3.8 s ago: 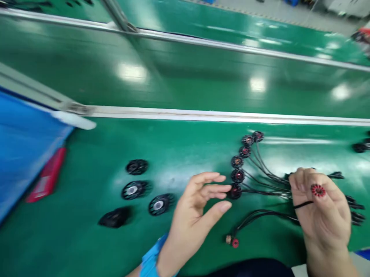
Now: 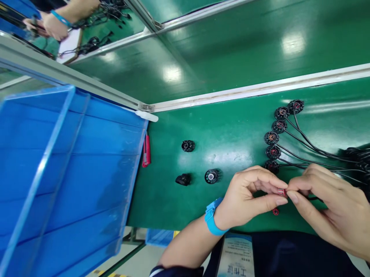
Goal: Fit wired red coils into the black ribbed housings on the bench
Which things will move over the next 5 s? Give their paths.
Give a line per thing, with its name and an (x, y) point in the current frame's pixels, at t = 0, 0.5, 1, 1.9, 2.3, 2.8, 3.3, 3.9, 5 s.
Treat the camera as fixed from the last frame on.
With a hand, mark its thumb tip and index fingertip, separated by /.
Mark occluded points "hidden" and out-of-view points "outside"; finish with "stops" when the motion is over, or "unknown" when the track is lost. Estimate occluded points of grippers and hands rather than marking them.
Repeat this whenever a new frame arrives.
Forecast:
red coil with black wire: (283, 192) (280, 188) (281, 190) (277, 187) (277, 186) (278, 186) (278, 188) (280, 190) outside
left hand: (292, 209)/(286, 192) (289, 204)/(281, 186) (289, 205)/(277, 191) (284, 200)/(272, 188) (281, 195)/(271, 184) (283, 200)/(271, 187) (284, 202)/(274, 188) (288, 205)/(280, 190) (240, 166)/(235, 157)
right hand: (292, 196)/(289, 197) (292, 190)/(288, 192) (295, 189)/(289, 192) (290, 189)/(288, 185) (297, 190)/(292, 181) (291, 189)/(287, 187) (298, 190)/(284, 189) (291, 191)/(287, 192) outside

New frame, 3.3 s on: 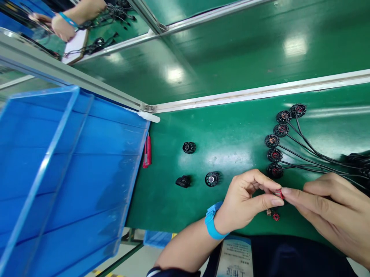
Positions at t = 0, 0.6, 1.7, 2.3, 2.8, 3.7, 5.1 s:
red coil with black wire: (280, 194) (282, 196) outside outside (319, 184) (277, 185) (290, 192)
left hand: (286, 208)/(276, 193) (290, 211)/(282, 196) (242, 170)/(237, 161) (246, 167)/(240, 156) (257, 188)/(250, 164) (260, 191)/(265, 180) (290, 204)/(285, 195)
right hand: (299, 196)/(286, 195) (293, 196)/(289, 198) outside outside (319, 189)/(317, 184) (283, 188)/(283, 186) (299, 190)/(300, 191)

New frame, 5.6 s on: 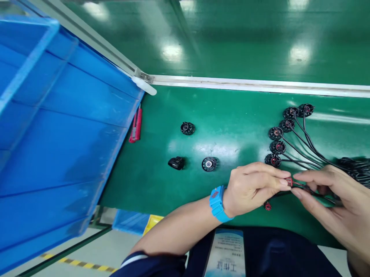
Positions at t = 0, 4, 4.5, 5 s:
red coil with black wire: (288, 182) (271, 168) (272, 160) (272, 160)
copper coil with black wire: (262, 199) (262, 199) (262, 199) (263, 188)
black ribbed housing: hidden (270, 168) (271, 160) (271, 160)
left hand: (288, 190)/(289, 191) (268, 174)/(271, 166) (259, 216)/(263, 196) (263, 192)/(263, 187)

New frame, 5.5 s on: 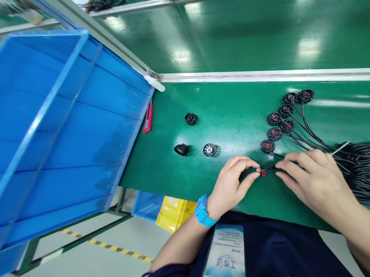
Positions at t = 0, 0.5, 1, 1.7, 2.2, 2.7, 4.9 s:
copper coil with black wire: (258, 170) (257, 165) (266, 181) outside outside hidden (269, 164)
black ribbed housing: (210, 150) (210, 150) (210, 150) (210, 150) (248, 158) (248, 164) (267, 164)
thin metal pick tool: (340, 148) (325, 151) (323, 148) hidden hidden hidden hidden
left hand: (259, 174)/(259, 170) (258, 169)/(258, 167) (268, 183)/(267, 181) (211, 153)/(201, 139) (242, 165)/(241, 153) (256, 172)/(251, 159) (262, 167)/(268, 172)
right hand: (282, 169)/(279, 165) (280, 187)/(276, 180) (279, 182)/(272, 178) outside outside unknown

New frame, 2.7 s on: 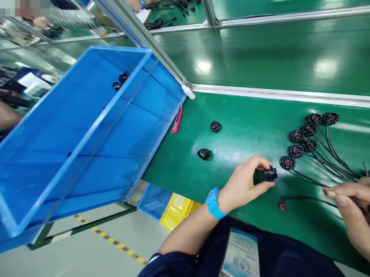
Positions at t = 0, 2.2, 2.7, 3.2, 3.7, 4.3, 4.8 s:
copper coil with black wire: hidden (288, 179) (287, 173) (286, 167) (287, 174) stops
red coil with black wire: (282, 206) (282, 206) (282, 206) (282, 206) (287, 205) (291, 210) (291, 216)
black ribbed housing: (268, 175) (286, 179) (287, 180) (284, 167) (285, 173) stops
thin metal pick tool: hidden hidden hidden (353, 163) (355, 175) (345, 178) (345, 181)
left hand: (275, 185)/(272, 171) (283, 182)/(288, 187) (284, 181)/(285, 178) (284, 172)/(280, 162) (288, 218)/(286, 197) (296, 220)/(284, 208) (303, 228)/(297, 214)

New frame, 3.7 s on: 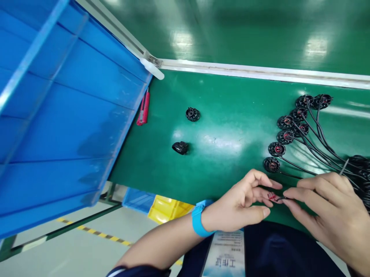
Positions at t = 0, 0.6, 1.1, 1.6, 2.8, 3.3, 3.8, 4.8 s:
red coil with black wire: (273, 197) (276, 203) (276, 209) (281, 214) (283, 208) (286, 205) (281, 202) (313, 203)
thin metal pick tool: (344, 167) (335, 172) (334, 174) (330, 174) (346, 175) (333, 171) (336, 173) hidden
left hand: (273, 215)/(272, 193) (281, 220)/(269, 206) (288, 227)/(283, 212) (287, 235)/(288, 219) (286, 222)/(278, 187) (290, 220)/(289, 209) (287, 216)/(279, 203) (258, 191)/(253, 171)
right hand: (292, 198)/(289, 196) (287, 208)/(285, 199) (286, 211)/(284, 208) (290, 215)/(285, 217) (293, 213)/(290, 211) (290, 208)/(292, 204) (292, 208)/(291, 203) (319, 206)/(320, 209)

